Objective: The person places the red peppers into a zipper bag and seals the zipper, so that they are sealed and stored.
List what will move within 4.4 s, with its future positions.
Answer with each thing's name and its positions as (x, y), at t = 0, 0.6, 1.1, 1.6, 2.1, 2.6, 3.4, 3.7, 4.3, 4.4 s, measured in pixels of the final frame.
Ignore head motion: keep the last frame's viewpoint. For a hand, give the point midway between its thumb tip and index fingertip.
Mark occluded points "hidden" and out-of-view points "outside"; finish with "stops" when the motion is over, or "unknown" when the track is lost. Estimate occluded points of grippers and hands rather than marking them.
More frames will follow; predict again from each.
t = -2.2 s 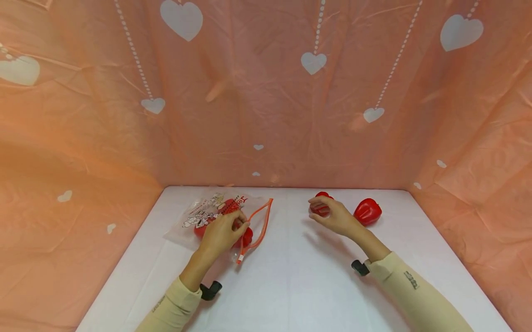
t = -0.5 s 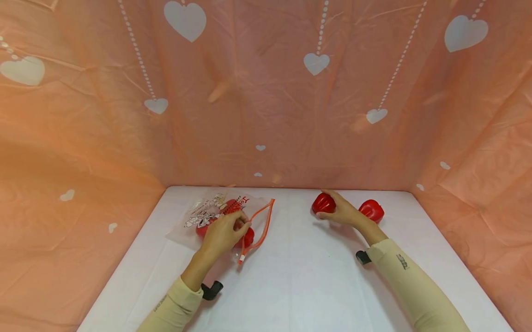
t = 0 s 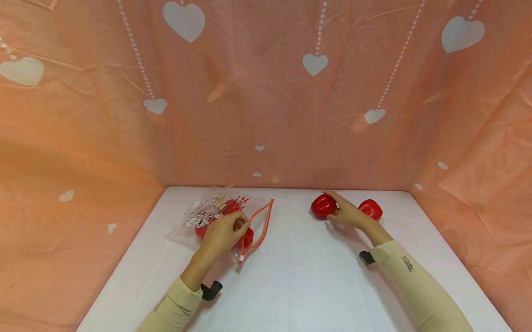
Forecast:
red bell pepper: (324, 206) (323, 207) (318, 210) (305, 216) (292, 223) (280, 231) (268, 237) (264, 237) (261, 236) (260, 235)
right hand: (322, 205) (324, 206) (320, 210) (308, 215) (295, 222) (283, 230) (271, 237) (267, 237) (265, 235) (264, 234)

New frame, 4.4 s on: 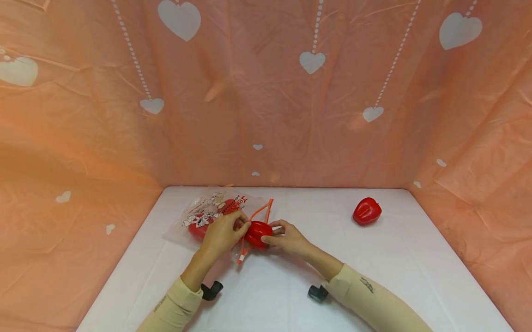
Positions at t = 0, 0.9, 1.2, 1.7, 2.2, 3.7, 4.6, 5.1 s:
red bell pepper: (258, 234) (252, 223) stops
right hand: (262, 234) (258, 226) (257, 229) (265, 228) (277, 226) (336, 212) (358, 204) (360, 204)

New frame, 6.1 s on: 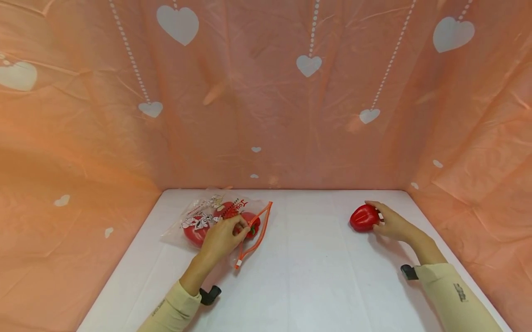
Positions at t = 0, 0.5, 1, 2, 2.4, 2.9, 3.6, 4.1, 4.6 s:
red bell pepper: (364, 218) (353, 217) (335, 218) (303, 224) (293, 227) (279, 230) (266, 232) (264, 229) (263, 228)
right hand: (366, 216) (357, 216) (339, 218) (306, 225) (296, 227) (283, 230) (270, 233) stops

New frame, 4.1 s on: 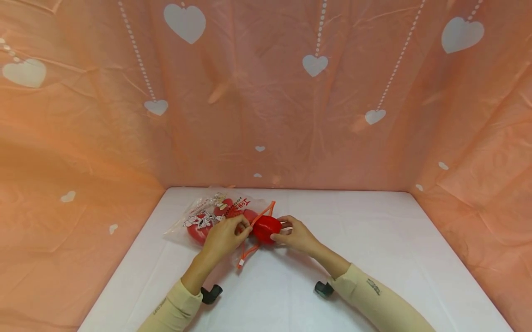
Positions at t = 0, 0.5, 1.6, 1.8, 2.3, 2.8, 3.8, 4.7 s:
red bell pepper: (267, 229) (266, 227) (258, 224) (256, 224) (253, 221) (248, 219) stops
left hand: (247, 231) (247, 230) (247, 231) (247, 231) (248, 231) (248, 231) (249, 233) (238, 247)
right hand: (271, 230) (273, 231) (263, 227) (261, 226) (256, 225) (251, 225) (260, 233) (251, 258)

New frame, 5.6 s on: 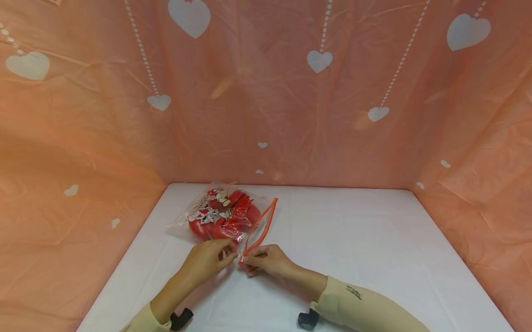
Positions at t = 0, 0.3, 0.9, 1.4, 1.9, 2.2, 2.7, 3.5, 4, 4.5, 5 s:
right hand: (241, 261) (240, 261) (240, 257) (240, 251) (239, 250) (239, 250) (237, 249) (237, 249) (238, 249) (243, 243) (247, 237)

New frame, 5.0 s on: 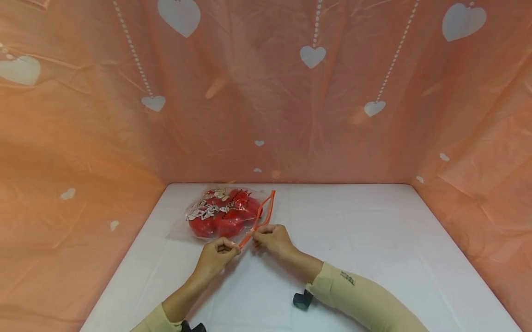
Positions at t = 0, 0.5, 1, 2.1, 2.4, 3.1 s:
right hand: (248, 237) (251, 231) (252, 231) (260, 219) (263, 214) (265, 207)

